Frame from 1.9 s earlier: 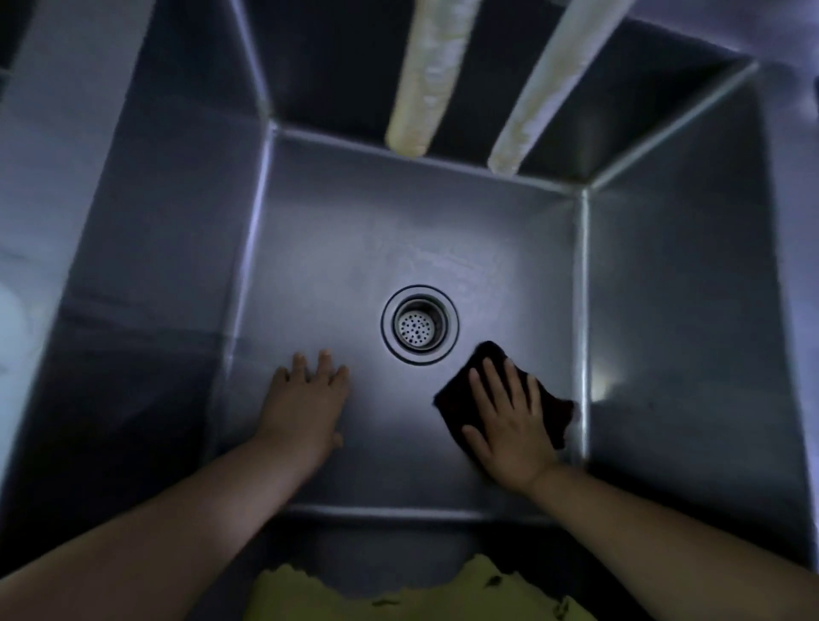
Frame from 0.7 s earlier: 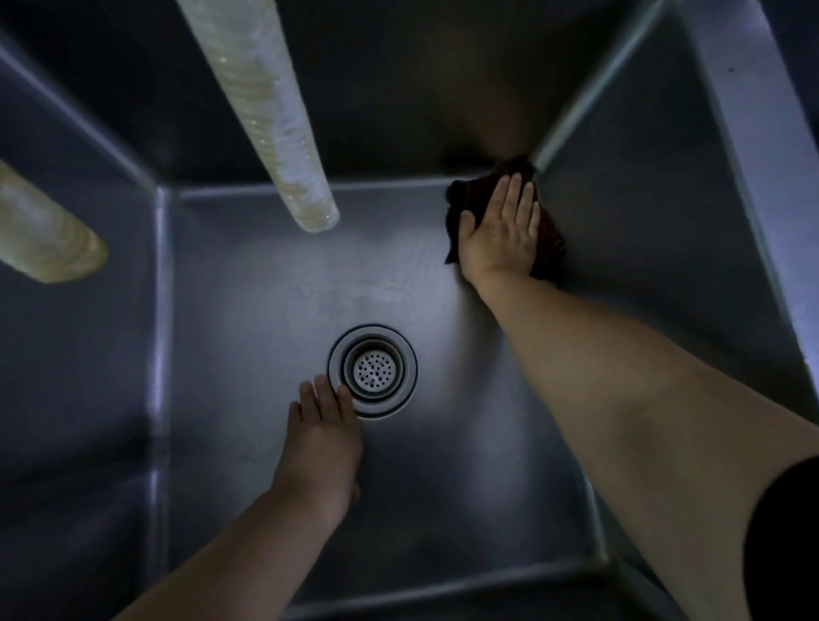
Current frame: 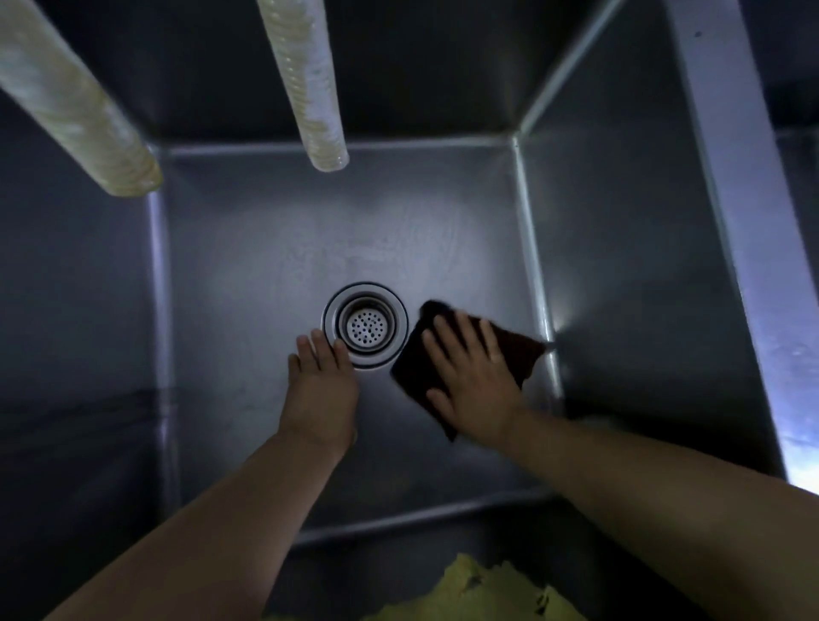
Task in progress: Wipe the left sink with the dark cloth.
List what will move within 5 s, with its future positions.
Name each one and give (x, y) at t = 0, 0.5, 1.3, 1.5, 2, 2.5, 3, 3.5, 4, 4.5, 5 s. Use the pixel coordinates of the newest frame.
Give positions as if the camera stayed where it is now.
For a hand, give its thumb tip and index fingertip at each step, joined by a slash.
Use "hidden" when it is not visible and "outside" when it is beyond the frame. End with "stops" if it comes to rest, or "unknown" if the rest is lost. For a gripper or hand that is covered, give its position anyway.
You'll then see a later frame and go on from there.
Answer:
dark cloth: (461, 365) (487, 344) (484, 421) (445, 404) (457, 404) (434, 460) (505, 449) (425, 432) (488, 442) (423, 241) (284, 239)
left hand: (348, 422)/(331, 335) (354, 424)/(335, 335) (355, 425)/(338, 335) (357, 427)/(338, 335) (451, 431)/(477, 396) (447, 500)/(476, 483) (525, 481)/(571, 477) (443, 466)/(462, 445) (509, 476)/(541, 456) (455, 248)/(466, 205) (318, 233)/(300, 186)
right hand: (432, 394)/(429, 334) (464, 371)/(458, 312) (445, 448)/(459, 383) (416, 439)/(405, 371) (543, 269)/(539, 252) (543, 257)/(539, 259) (543, 234)/(537, 241) (543, 238)/(534, 241) (544, 243)/(534, 247) (535, 245)/(543, 256) (542, 254)/(562, 262)

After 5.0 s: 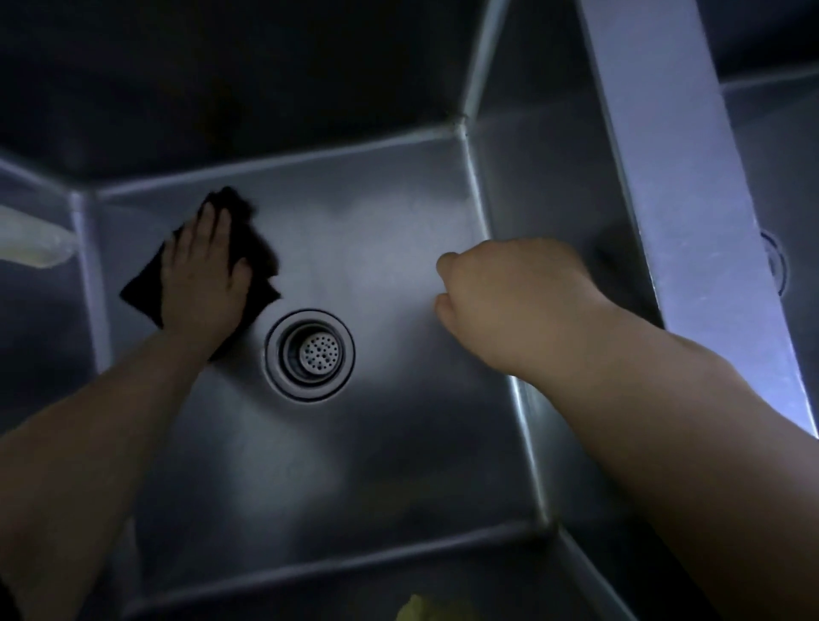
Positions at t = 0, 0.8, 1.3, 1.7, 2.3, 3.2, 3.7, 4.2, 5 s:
dark cloth: (202, 275) (334, 307) (226, 400) (206, 489) (210, 469) (130, 372) (249, 220) (352, 345) (147, 248)
left hand: (241, 263)/(220, 214) (371, 312)/(372, 259) (267, 389)/(242, 339) (188, 502)/(194, 420) outside outside outside outside (107, 511)/(77, 514)
right hand: (455, 280)/(469, 293) (439, 291)/(472, 304) (447, 292)/(471, 289) (432, 311)/(425, 288) (226, 512)/(186, 481) (138, 412)/(91, 380) (227, 244)/(225, 190) (315, 357)/(330, 302) (130, 277)/(109, 231)

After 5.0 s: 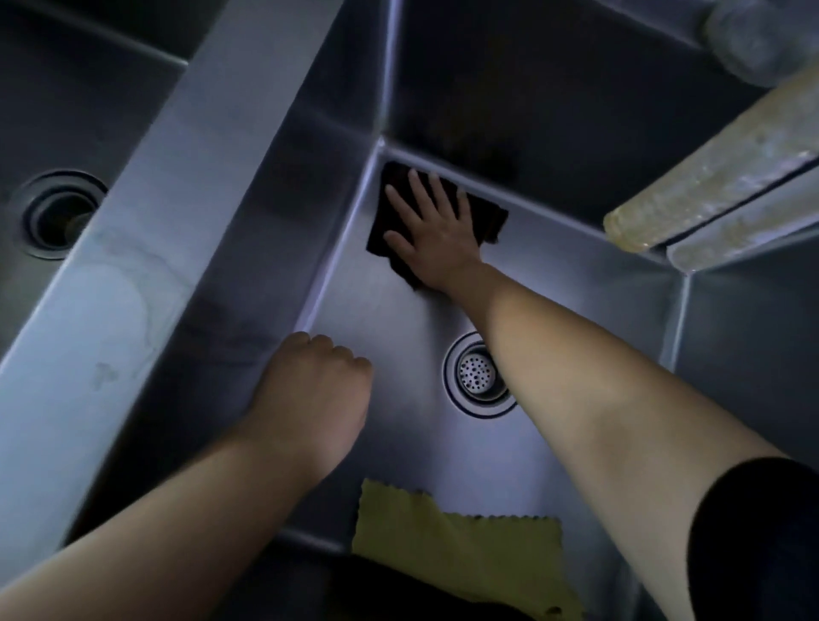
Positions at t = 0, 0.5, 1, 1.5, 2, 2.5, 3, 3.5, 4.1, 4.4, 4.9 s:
dark cloth: (429, 224) (618, 313) (570, 429) (507, 508) hidden hidden hidden hidden outside outside (145, 295)
left hand: (334, 426)/(334, 418) (359, 428)/(346, 428) (353, 428)/(352, 421) (254, 561)/(254, 515) unknown
right hand: (390, 235)/(394, 191) (583, 312)/(610, 275) (546, 425)/(551, 379) (520, 506)/(489, 422) unknown

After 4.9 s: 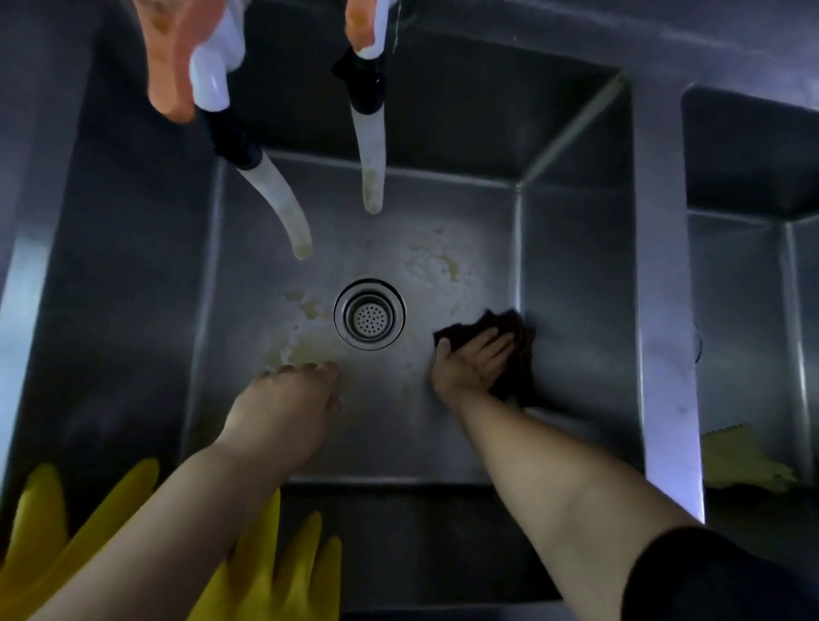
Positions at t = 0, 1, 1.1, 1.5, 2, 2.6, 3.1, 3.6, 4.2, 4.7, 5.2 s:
dark cloth: (490, 356) (480, 241) (472, 219) (420, 290) (434, 222) (360, 207) (472, 214) (304, 192) (289, 248) (436, 235) (248, 296)
left hand: (340, 384)/(341, 365) (262, 347)/(262, 302) (257, 356)/(259, 300) (253, 361)/(255, 307) (258, 383)/(251, 305) (258, 382)/(251, 305) (255, 383)/(247, 304) (237, 352)/(243, 306) (241, 374)/(242, 304) (219, 337)/(215, 315) (125, 353)/(143, 348)
right hand: (443, 341)/(496, 332) (444, 240)/(488, 217) (435, 215)/(472, 191) (389, 314)/(402, 272) (389, 225)/(424, 195) (337, 219)/(346, 176) (432, 201)/(474, 186) (258, 193)/(295, 158) (269, 280)/(263, 233) (395, 244)/(422, 206) (222, 343)/(212, 294)

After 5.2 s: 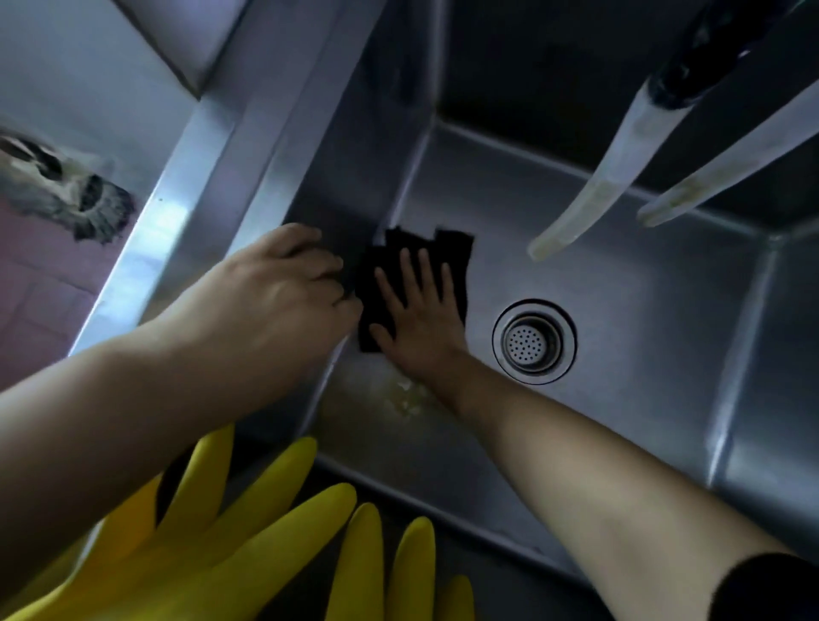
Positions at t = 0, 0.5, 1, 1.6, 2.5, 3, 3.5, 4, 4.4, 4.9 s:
dark cloth: (415, 284) (458, 373) (404, 302) (338, 412) (353, 397) (373, 380) (405, 414) (421, 367) (563, 436) (563, 463)
left hand: (328, 315)/(338, 314) (328, 338)/(315, 341) (317, 322)/(313, 332) (316, 325)/(306, 330) (320, 328)/(306, 328) (323, 322)/(310, 319) (319, 319)/(307, 324) (321, 326)/(303, 326) (318, 325)/(299, 329) (313, 326)/(293, 329)
right hand: (375, 325)/(381, 271) (448, 426)/(430, 366) (363, 337)/(378, 279) (348, 474)/(315, 450) (362, 451)/(331, 426) (372, 422)/(338, 381) (410, 463)/(377, 422) (399, 418)/(387, 360) (543, 492)/(527, 421) (537, 521)/(528, 449)

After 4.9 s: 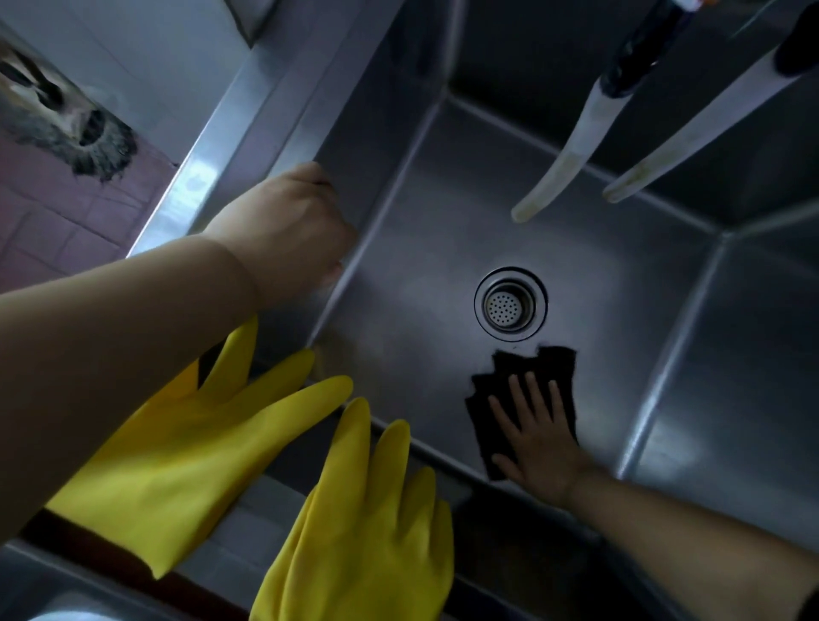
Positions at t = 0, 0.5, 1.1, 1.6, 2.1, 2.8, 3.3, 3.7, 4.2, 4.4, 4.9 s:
dark cloth: (522, 407) (397, 344) (494, 490) (466, 499) (529, 448) (505, 317) (511, 321) (514, 324) (516, 320) (517, 322) (520, 327)
left hand: (328, 254)/(311, 255) (332, 254)/(311, 251) (336, 258)/(308, 252) (348, 270)/(306, 261) (341, 265)/(308, 259) (338, 257)/(317, 257) (335, 261)/(314, 259) (458, 307)/(478, 288) (486, 309)/(511, 279) stops
right hand: (494, 452)/(494, 395) (374, 389)/(359, 343) (505, 505)/(481, 479) (486, 519)/(459, 494) (554, 471)/(529, 434) (481, 308)/(499, 305) (489, 313)/(498, 319) (485, 322)/(491, 311) (477, 315)/(498, 291) (476, 313)/(493, 290) (485, 321)/(497, 299)

